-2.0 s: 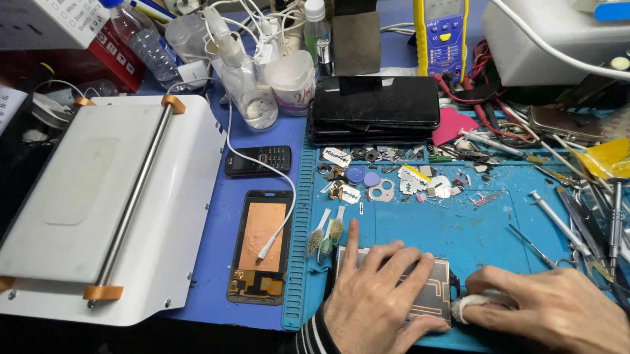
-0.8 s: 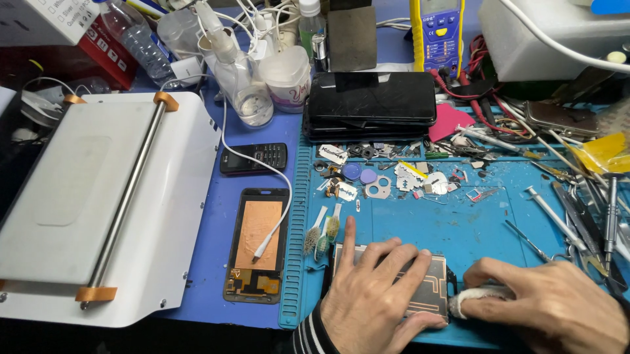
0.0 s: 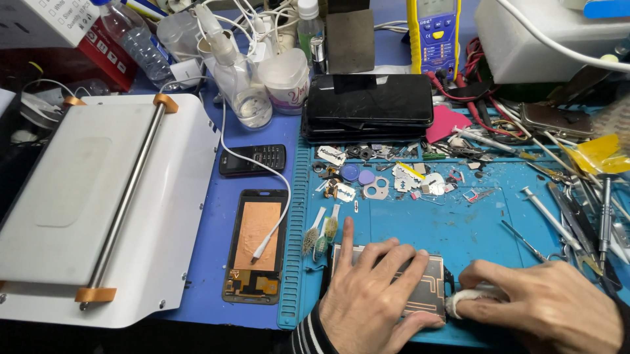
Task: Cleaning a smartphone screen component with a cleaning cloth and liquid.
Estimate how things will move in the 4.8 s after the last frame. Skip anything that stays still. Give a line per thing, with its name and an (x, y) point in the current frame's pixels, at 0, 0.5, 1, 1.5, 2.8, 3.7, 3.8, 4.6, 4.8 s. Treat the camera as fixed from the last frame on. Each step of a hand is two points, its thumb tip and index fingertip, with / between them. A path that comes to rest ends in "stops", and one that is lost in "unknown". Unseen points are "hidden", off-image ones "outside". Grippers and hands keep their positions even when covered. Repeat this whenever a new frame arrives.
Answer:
smartphone screen panel with copper traces: (391, 286) (390, 285) (385, 293) (383, 294) (385, 302) stops
white cleaning cloth: (469, 300) (472, 301) (481, 310) (470, 308) (473, 313) (474, 322) (484, 330) (467, 289) (471, 298)
right hand: (497, 308)/(456, 305) (500, 316)/(459, 299) (513, 329)/(475, 318) (499, 326)/(467, 314) (496, 329)/(469, 318) (503, 347)/(474, 329) (499, 349)/(483, 324) (493, 325)/(459, 287) (498, 326)/(464, 291)

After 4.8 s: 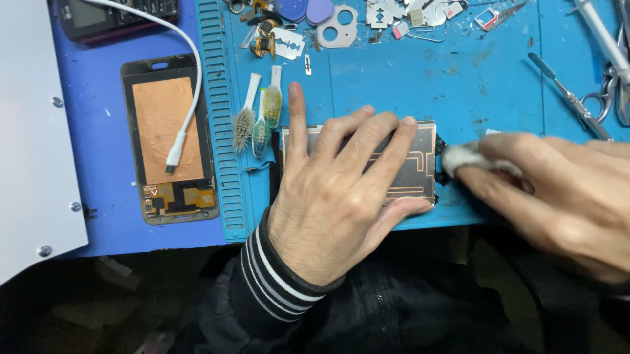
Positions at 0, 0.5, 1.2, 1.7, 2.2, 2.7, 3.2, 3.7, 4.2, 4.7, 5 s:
smartphone screen panel with copper traces: (360, 167) (357, 163) (330, 152) stops
white cleaning cloth: (474, 160) (539, 118) (489, 208) (295, 321) (292, 340) outside outside outside outside outside outside
clear spray bottle: hidden hidden outside outside outside hidden (119, 296) (162, 256) outside outside outside
left hand: (427, 205)/(411, 122) (425, 203)/(408, 119) (449, 301)/(449, 168) (307, 317)/(299, 274) (263, 347)/(259, 290) outside unknown
right hand: (505, 192)/(465, 153) (510, 147)/(529, 102) (471, 226)/(500, 209) unknown

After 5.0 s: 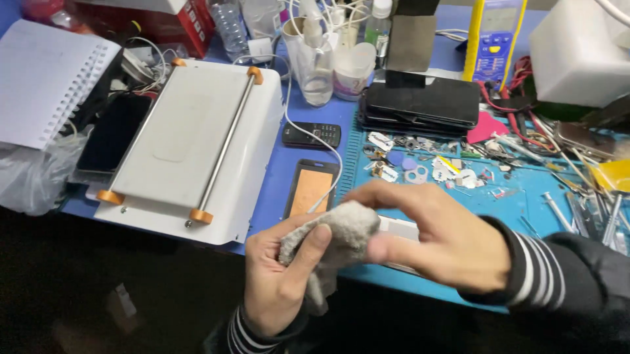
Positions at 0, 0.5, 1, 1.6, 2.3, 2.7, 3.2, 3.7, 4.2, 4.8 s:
smartphone screen panel with copper traces: (396, 236) hidden hidden (434, 264) (439, 279) (445, 258) (439, 260) (450, 267) (449, 279) (450, 281)
white cleaning cloth: (335, 241) (487, 262) (488, 274) (594, 318) (556, 298) (552, 296) (550, 296) (520, 262) (510, 269) (510, 273)
left hand: (327, 233)/(340, 224) (475, 229)/(481, 200) (479, 251)/(488, 244) (458, 281)/(457, 237) (458, 277)/(453, 246) (451, 200)/(448, 226) (435, 207)/(441, 213) (450, 224)/(441, 224) (470, 239)/(462, 229) (469, 241)/(460, 228)
right hand: (362, 247)/(346, 203) (524, 246)/(488, 233) (525, 276)/(506, 259) (608, 284)/(579, 274) (552, 277)/(558, 265) (543, 278)/(549, 265) (535, 283)/(535, 267) (507, 241)/(508, 230) (496, 246)/(494, 241) (495, 248)/(496, 244)

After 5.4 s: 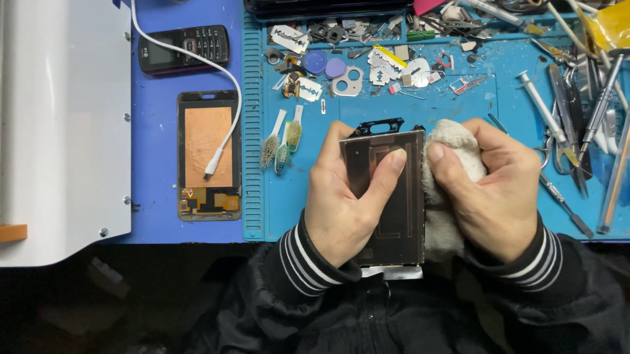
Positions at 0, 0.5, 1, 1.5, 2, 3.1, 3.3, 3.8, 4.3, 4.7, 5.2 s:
smartphone screen panel with copper traces: (384, 199) (371, 194) (353, 187) (365, 190) (365, 191) (360, 172) (362, 178) (377, 189) (376, 190) (379, 196) (351, 175)
white cleaning cloth: (451, 177) (440, 177) (440, 209) (438, 169) (443, 182) (441, 197) (442, 199) (452, 179) (444, 172) (447, 171) (435, 212)
left hand: (401, 162)/(374, 153) (375, 152)/(347, 137) (355, 140)/(327, 124) (365, 144)/(339, 131) (362, 139)/(338, 121) (380, 154)/(371, 136) (379, 157)/(370, 135) (399, 173)/(389, 143) (400, 176)/(391, 144) (404, 181)/(396, 150) (366, 153)/(353, 142)
right hand: (434, 156)/(437, 152) (417, 180)/(421, 166) (416, 220)/(420, 206) (414, 179)/(417, 154) (421, 199)/(418, 172) (429, 189)/(422, 183) (426, 191)/(424, 186) (430, 158)/(433, 145) (433, 139)/(427, 122) (436, 129)/(434, 121) (417, 228)/(412, 222)

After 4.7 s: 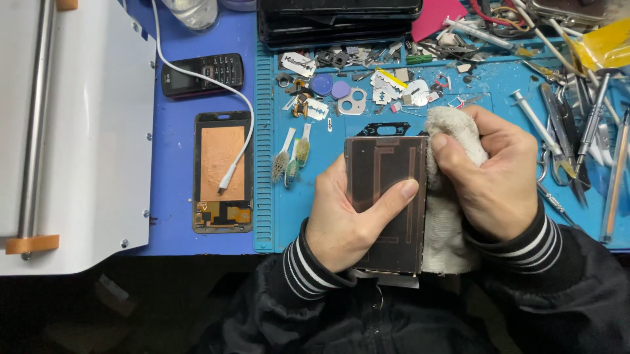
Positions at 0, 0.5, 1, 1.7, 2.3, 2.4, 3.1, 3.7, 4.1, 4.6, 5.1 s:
smartphone screen panel with copper traces: (386, 204) (359, 183) (358, 181) (358, 183) (367, 139) (367, 140) (364, 140) (362, 139) (365, 140) (372, 142) (384, 148)
white cleaning cloth: (451, 182) (441, 222) (438, 195) (433, 204) (441, 206) (441, 208) (442, 202) (446, 202) (449, 197) (444, 205) (451, 192)
left hand: (409, 189)/(401, 160) (373, 162)/(361, 153) (372, 148)/(362, 134) (370, 150)/(359, 143) (380, 161)/(373, 128) (377, 162)/(372, 130) (373, 162)/(366, 131) (373, 157)/(367, 130) (377, 162)/(371, 130) (388, 167)/(381, 130) (395, 175)/(389, 140)
right hand: (438, 142)/(436, 135) (424, 238)/(419, 232) (411, 213)/(409, 189) (415, 216)/(407, 209) (426, 198)/(418, 190) (425, 199)/(418, 192) (425, 200)/(416, 188) (428, 186)/(423, 175) (430, 175)/(429, 165) (427, 185)/(420, 173) (431, 170)/(425, 156)

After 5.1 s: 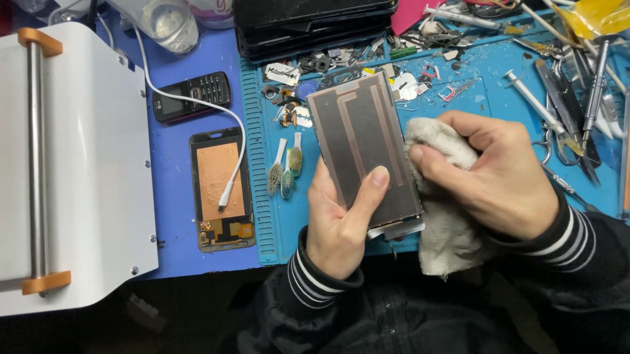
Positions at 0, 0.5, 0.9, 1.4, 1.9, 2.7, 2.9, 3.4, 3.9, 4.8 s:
smartphone screen panel with copper traces: (365, 152) (386, 165) (384, 166) (352, 147) (343, 148) (386, 166) (389, 166) (409, 174) (394, 207) (407, 224)
white cleaning cloth: (441, 187) (451, 178) (454, 177) (444, 199) (446, 198) (455, 159) (469, 164) (496, 143) (467, 164) (481, 156)
left hand: (379, 178)/(370, 143) (395, 189)/(391, 146) (392, 191)/(387, 151) (363, 168)/(358, 141) (358, 168)/(350, 136) (393, 188)/(388, 147) (403, 195)/(401, 150) (417, 209)/(421, 157) (391, 180)/(400, 165) (414, 205)/(419, 200)
right hand: (419, 167)/(411, 154) (431, 138)/(422, 125) (432, 149)/(420, 133) (420, 224)/(414, 217) (425, 202)/(429, 184) (431, 142)/(446, 135) (447, 129)/(467, 127) (488, 100)/(495, 91) (445, 159)/(449, 147) (473, 172)/(474, 174)

